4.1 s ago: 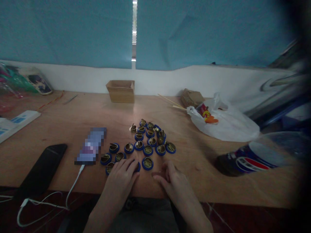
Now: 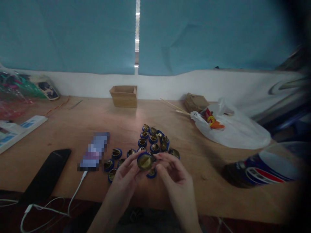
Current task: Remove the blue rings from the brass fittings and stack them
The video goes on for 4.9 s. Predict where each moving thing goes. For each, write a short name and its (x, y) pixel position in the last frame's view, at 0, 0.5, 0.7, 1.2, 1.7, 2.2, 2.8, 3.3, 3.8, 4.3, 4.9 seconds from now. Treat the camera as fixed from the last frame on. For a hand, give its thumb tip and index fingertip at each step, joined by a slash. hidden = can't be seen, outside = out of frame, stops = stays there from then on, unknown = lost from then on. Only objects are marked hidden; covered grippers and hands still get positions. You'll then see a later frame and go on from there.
blue ring: (145, 161) (145, 162) (146, 165) (145, 167) (146, 168) (147, 171) (144, 168) (140, 168) (138, 173) (144, 182) (143, 185)
round brass fitting: (145, 161) (145, 164) (146, 166) (145, 169) (146, 170) (147, 170) (144, 168) (140, 168) (138, 173) (144, 181) (143, 184)
left hand: (139, 162)/(143, 153) (139, 163)/(142, 156) (145, 172)/(144, 158) (142, 169)/(144, 162) (144, 173)/(143, 165) (141, 173)/(140, 171) (140, 166)/(142, 158) (148, 178)/(140, 159) (144, 181)/(137, 165) (149, 193)/(148, 173) (145, 192)/(147, 177)
right hand: (157, 163)/(158, 156) (152, 164)/(152, 160) (152, 165)/(151, 163) (152, 171)/(151, 170) (153, 170)/(152, 171) (153, 174)/(153, 172) (152, 167)/(152, 163) (164, 165)/(159, 161) (168, 168)/(160, 170) (167, 164)/(170, 183) (155, 172)/(157, 189)

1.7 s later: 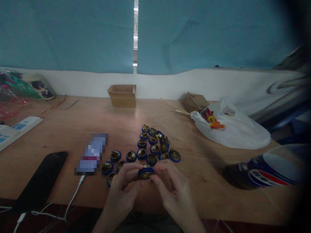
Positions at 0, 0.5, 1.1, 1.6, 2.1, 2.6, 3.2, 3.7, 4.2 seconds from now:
blue ring: (146, 172) (147, 175) (145, 171) (141, 172) (138, 178) (145, 187) (144, 191) (142, 191) (140, 185)
round brass fitting: (146, 173) (147, 174) (145, 171) (141, 172) (138, 178) (145, 187) (144, 190) (142, 191) (140, 185)
left hand: (144, 178)/(143, 169) (141, 177)/(140, 175) (141, 169)/(142, 160) (149, 183)/(140, 162) (144, 185)/(137, 169) (150, 200)/(149, 177) (146, 199)/(148, 182) (146, 200)/(148, 182) (147, 202)/(142, 170)
right hand: (154, 174)/(153, 175) (154, 178)/(154, 176) (153, 171)/(153, 167) (165, 168)/(160, 164) (170, 172)/(161, 174) (169, 168)/(172, 187) (156, 176)/(159, 194) (162, 186)/(158, 194) (173, 183)/(170, 198)

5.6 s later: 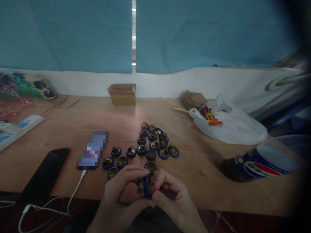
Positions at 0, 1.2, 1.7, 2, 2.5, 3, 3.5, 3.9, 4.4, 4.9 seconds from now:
blue ring: (146, 186) (134, 181) (130, 183) (134, 175) (133, 178) (136, 182) (135, 181) (135, 180) (134, 179) (136, 173)
round brass fitting: (144, 186) (135, 181) (131, 183) (131, 182) (132, 181) (136, 183) (135, 181) (135, 180) (134, 179) (137, 173)
left hand: (151, 199)/(148, 175) (134, 185)/(139, 170) (137, 184)/(137, 176) (138, 185)/(135, 179) (137, 182)/(137, 176) (138, 183)/(142, 174) (141, 187)/(148, 184) (139, 186)/(145, 182) (141, 181)/(137, 167) (139, 178)/(139, 163)
right hand: (152, 194)/(156, 197) (138, 191)/(145, 194) (140, 183)/(135, 185) (141, 181)/(132, 184) (141, 178)/(141, 188) (148, 180)/(146, 191) (144, 189)/(146, 199) (137, 195)/(145, 199) (149, 187)/(140, 183) (148, 186)/(143, 177)

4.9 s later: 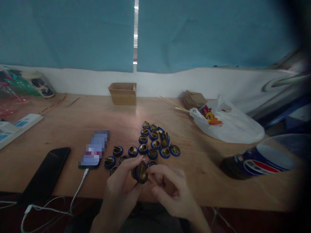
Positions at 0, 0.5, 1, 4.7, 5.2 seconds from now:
blue ring: (141, 172) (127, 135) (126, 139) hidden hidden
round brass fitting: (141, 172) (127, 135) (126, 137) hidden hidden
left hand: (143, 177)/(143, 162) (131, 138)/(130, 136) (121, 154)/(117, 138) unknown
right hand: (152, 185)/(147, 176) (185, 163)/(182, 164) (190, 156)/(188, 156) (159, 134)/(153, 132) (159, 134)/(153, 132)

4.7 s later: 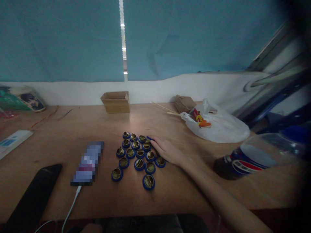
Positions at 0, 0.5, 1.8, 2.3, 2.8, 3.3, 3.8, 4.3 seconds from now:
right hand: (152, 141)/(146, 139) (151, 141)/(146, 139) (151, 141)/(146, 139) (152, 141)/(146, 139) (153, 141)/(147, 139) (155, 138)/(153, 141) (158, 136)/(157, 140) (154, 143)/(153, 146)

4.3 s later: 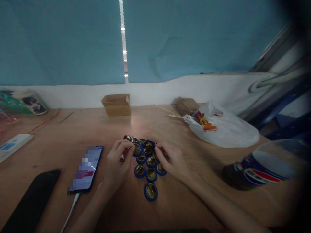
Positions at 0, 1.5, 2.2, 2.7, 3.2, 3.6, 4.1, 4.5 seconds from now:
left hand: (131, 147)/(135, 148) (152, 156)/(153, 149) (151, 155)/(152, 149) (149, 156)/(149, 147) (148, 156)/(149, 148) (149, 155)/(149, 148) (161, 167)/(159, 154) (161, 168)/(158, 160)
right hand: (157, 149)/(156, 152) (160, 155)/(157, 146) (159, 155)/(159, 148) (158, 155)/(160, 148) (155, 156)/(157, 147) (156, 155)/(157, 145) (154, 154)/(149, 149) (153, 156)/(148, 152)

